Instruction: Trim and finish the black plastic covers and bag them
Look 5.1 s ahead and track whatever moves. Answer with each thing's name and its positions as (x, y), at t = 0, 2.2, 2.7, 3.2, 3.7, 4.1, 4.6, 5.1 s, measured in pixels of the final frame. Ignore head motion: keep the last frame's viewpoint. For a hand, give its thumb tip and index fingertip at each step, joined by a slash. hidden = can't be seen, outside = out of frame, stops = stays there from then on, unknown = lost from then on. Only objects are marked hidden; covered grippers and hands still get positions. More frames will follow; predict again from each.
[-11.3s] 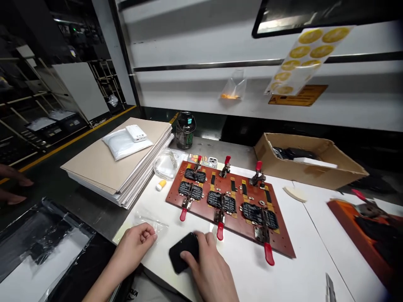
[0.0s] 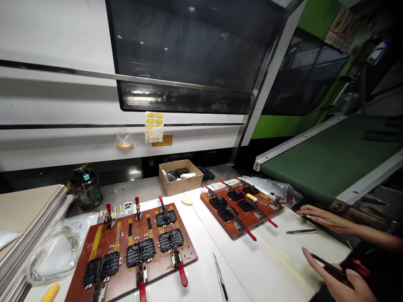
slim utility knife: (220, 278) outside outside outside outside outside outside outside

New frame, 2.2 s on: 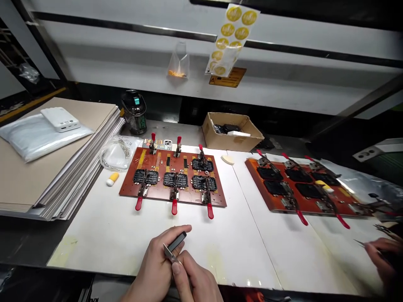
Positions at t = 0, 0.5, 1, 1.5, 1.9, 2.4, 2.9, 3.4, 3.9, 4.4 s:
black plastic cover: (176, 243) (169, 240) (164, 240) (161, 243) (157, 245) (169, 273) (174, 262) (169, 246) stops
slim utility knife: (172, 257) (165, 255) (162, 255) (162, 255) (198, 240) (212, 238) (204, 252) (164, 260) stops
left hand: (182, 237)/(190, 224) (176, 239)/(184, 231) (168, 244)/(178, 232) (165, 246)/(177, 234) (167, 238)/(174, 232) (185, 257)/(185, 250) (180, 274)/(182, 260) (170, 250)/(178, 234) stops
right hand: (171, 259)/(174, 275) (166, 256)/(170, 273) (163, 257)/(169, 278) (164, 253)/(170, 275) (190, 241)/(190, 249) (202, 234)/(201, 249) (186, 250)/(187, 247) (169, 266)/(170, 281) (167, 263)/(163, 273) (167, 262)/(164, 275)

